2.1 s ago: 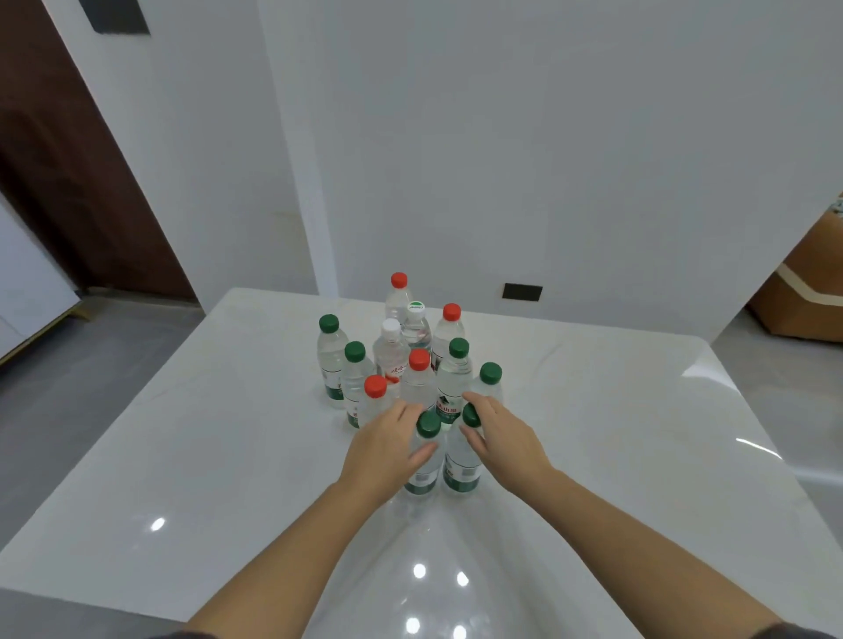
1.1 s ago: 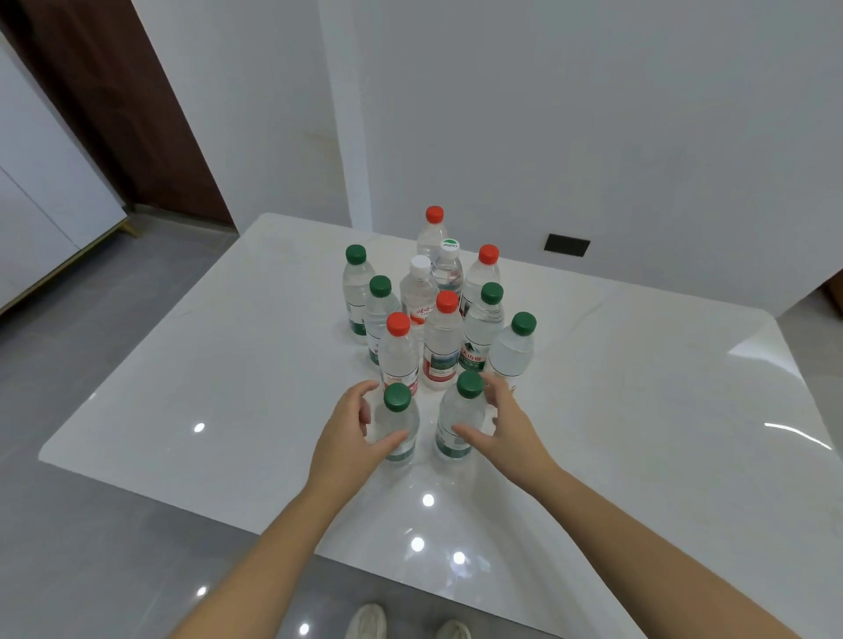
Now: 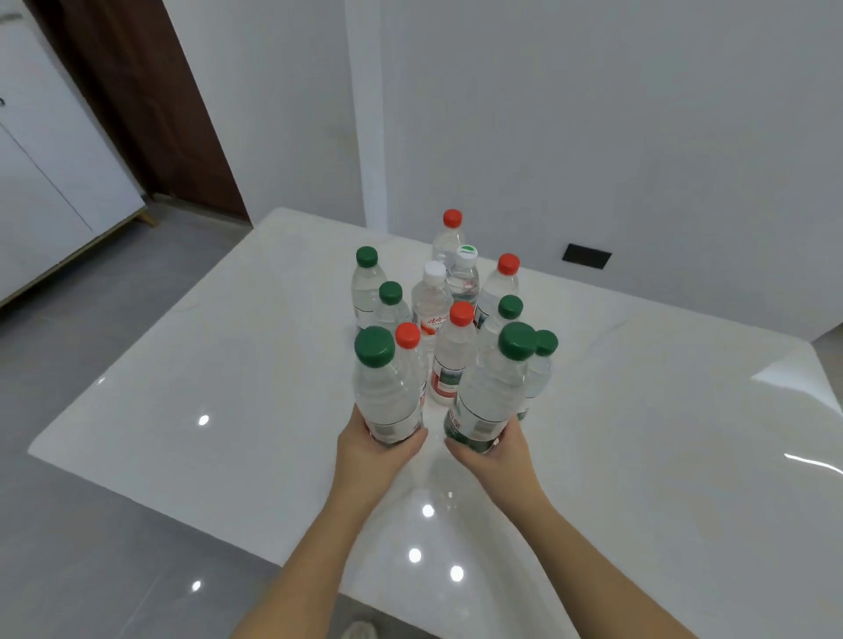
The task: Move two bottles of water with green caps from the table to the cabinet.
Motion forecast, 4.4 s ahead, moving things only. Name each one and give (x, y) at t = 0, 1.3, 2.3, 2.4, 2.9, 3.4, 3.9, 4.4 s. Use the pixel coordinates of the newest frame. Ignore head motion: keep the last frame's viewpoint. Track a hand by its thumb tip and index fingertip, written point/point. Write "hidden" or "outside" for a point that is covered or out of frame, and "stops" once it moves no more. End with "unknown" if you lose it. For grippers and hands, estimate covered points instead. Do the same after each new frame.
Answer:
green-capped water bottle: (387, 391) hidden hidden hidden outside outside outside outside
green-capped water bottle: (490, 389) hidden hidden outside outside outside outside outside
right hand: (446, 443)/(471, 396) outside outside outside outside outside outside outside

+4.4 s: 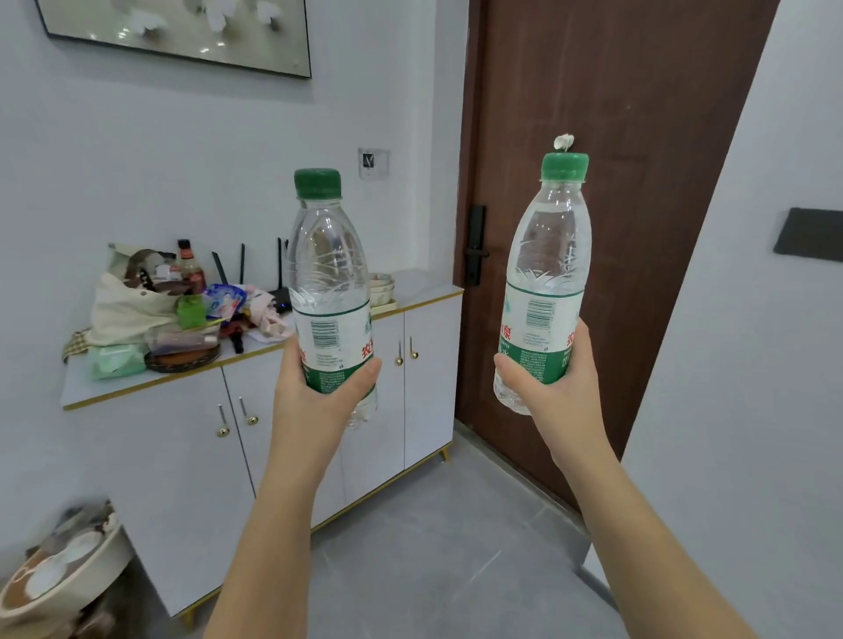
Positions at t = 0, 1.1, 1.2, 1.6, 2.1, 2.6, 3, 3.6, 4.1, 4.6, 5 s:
green-capped water bottle: (331, 298) (423, 224) (428, 223) (438, 215) (423, 237) (408, 251) (412, 252) (407, 248) stops
green-capped water bottle: (543, 286) (489, 217) (488, 218) (485, 210) (453, 232) (435, 244) (431, 246) (423, 240) (418, 237) stops
left hand: (379, 362)/(340, 323) (438, 251)/(423, 236) (442, 249)/(428, 234) (448, 239)/(437, 228) (429, 261)/(418, 254) (415, 276)/(404, 271) (416, 277)/(405, 269) (411, 272)/(401, 269) (408, 266)/(398, 268) stops
right hand: (496, 361)/(541, 306) (474, 254)/(492, 233) (476, 254)/(490, 233) (474, 242)/(483, 225) (441, 261)/(450, 248) (427, 275)/(433, 265) (425, 278)/(429, 267) (421, 271)/(426, 264) (416, 268)/(422, 267) stops

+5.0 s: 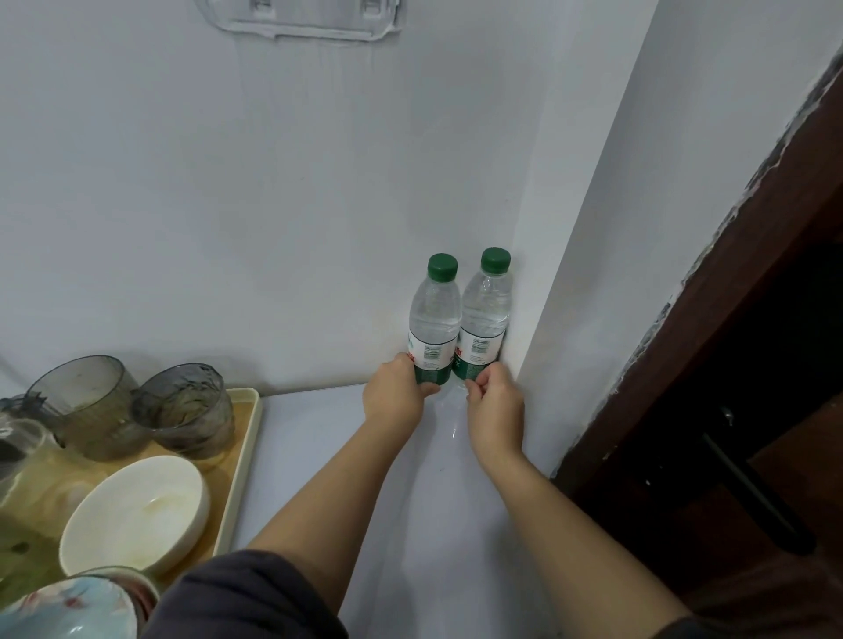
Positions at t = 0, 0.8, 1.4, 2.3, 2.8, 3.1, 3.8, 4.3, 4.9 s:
left hand: (433, 382)/(410, 369) (392, 562)/(323, 508) outside unknown
right hand: (472, 383)/(480, 388) (411, 529)/(410, 452) outside unknown

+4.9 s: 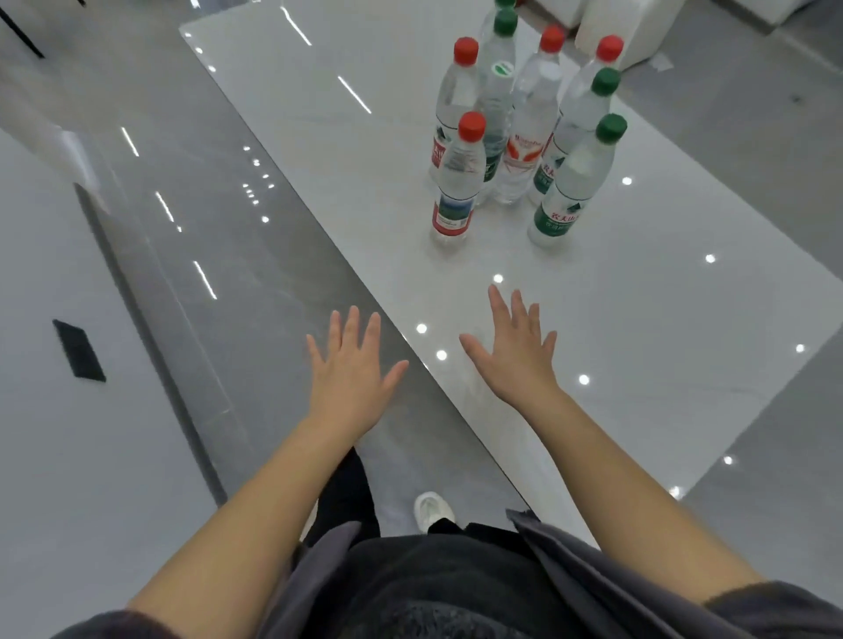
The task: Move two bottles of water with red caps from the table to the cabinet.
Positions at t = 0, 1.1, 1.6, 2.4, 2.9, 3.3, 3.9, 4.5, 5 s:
red-capped water bottle with mountain logo: (453, 105) (453, 105) (453, 102) (406, 137) (456, 192) (463, 352) hidden hidden hidden
red-capped water bottle with landscape label: (458, 182) (466, 216) (464, 243) (459, 254) (473, 342) (439, 524) hidden hidden hidden
left hand: (402, 354)/(370, 308) (410, 185)/(403, 143) (448, 157)/(454, 137) (402, 190)/(410, 181) (432, 248)/(460, 235) (422, 396)/(463, 388) outside unknown
right hand: (466, 329)/(495, 284) (424, 206)/(474, 198) (427, 208)/(454, 227) (418, 221)/(447, 239) (438, 293)/(465, 319) (417, 441)/(445, 496) unknown

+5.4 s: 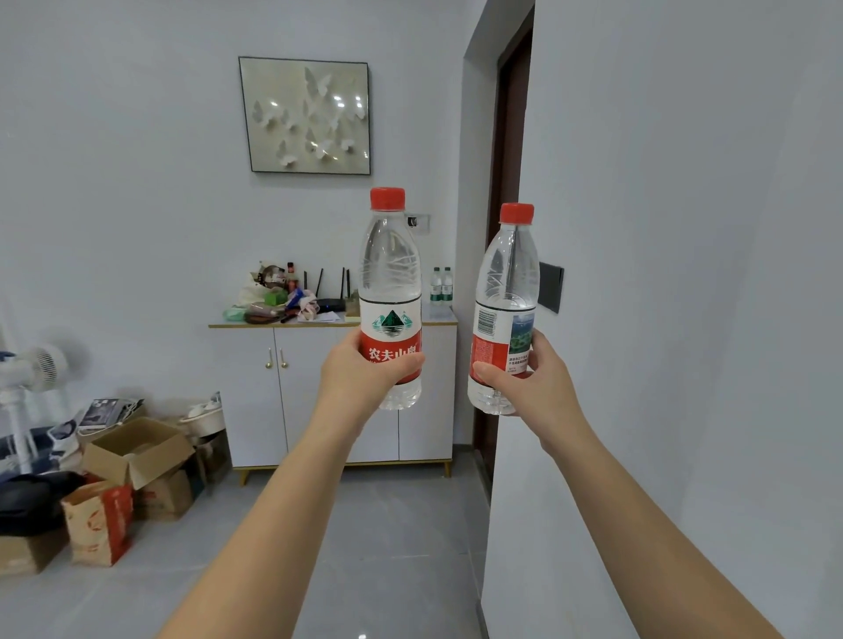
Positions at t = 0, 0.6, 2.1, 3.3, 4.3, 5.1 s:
red-capped water bottle with mountain logo: (390, 299) (405, 277) (400, 273) (415, 278) (415, 295) (414, 287)
red-capped water bottle with landscape label: (504, 310) (479, 279) (436, 271) (437, 278) (432, 298) (425, 288)
left hand: (423, 355)/(391, 326) (430, 311)/(404, 291) (410, 289)/(399, 280) (422, 288)/(414, 283) (422, 305)/(416, 297) (419, 297)/(411, 294)
right hand: (473, 365)/(501, 326) (461, 314)/(483, 289) (424, 290)/(437, 275) (429, 291)/(439, 281) (427, 308)/(433, 300) (422, 301)/(429, 301)

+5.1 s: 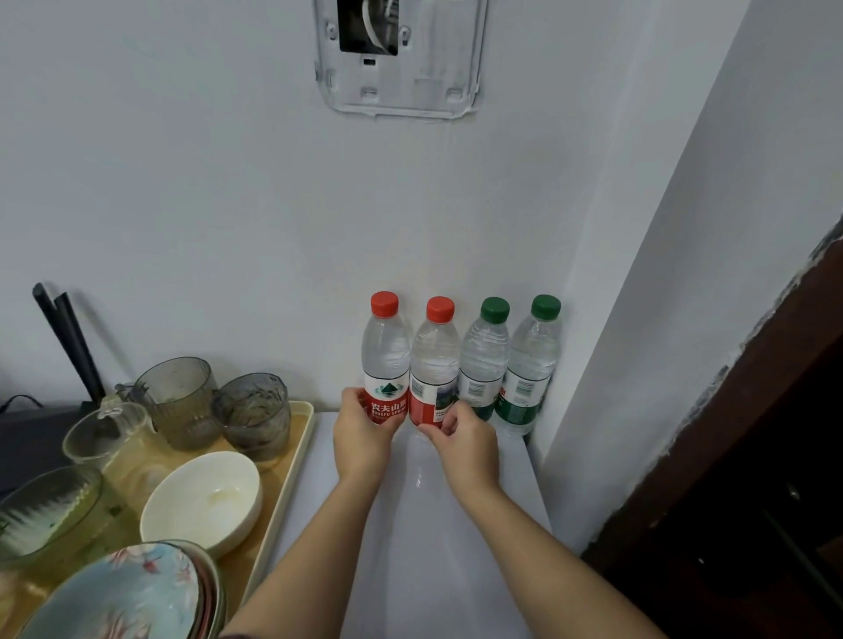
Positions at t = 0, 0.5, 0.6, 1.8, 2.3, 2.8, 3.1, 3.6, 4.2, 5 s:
left hand: (406, 411)/(374, 397) (400, 409)/(374, 396) (401, 412)/(370, 394) outside unknown
right hand: (419, 427)/(446, 434) (420, 415)/(439, 426) (421, 418)/(438, 426) outside unknown

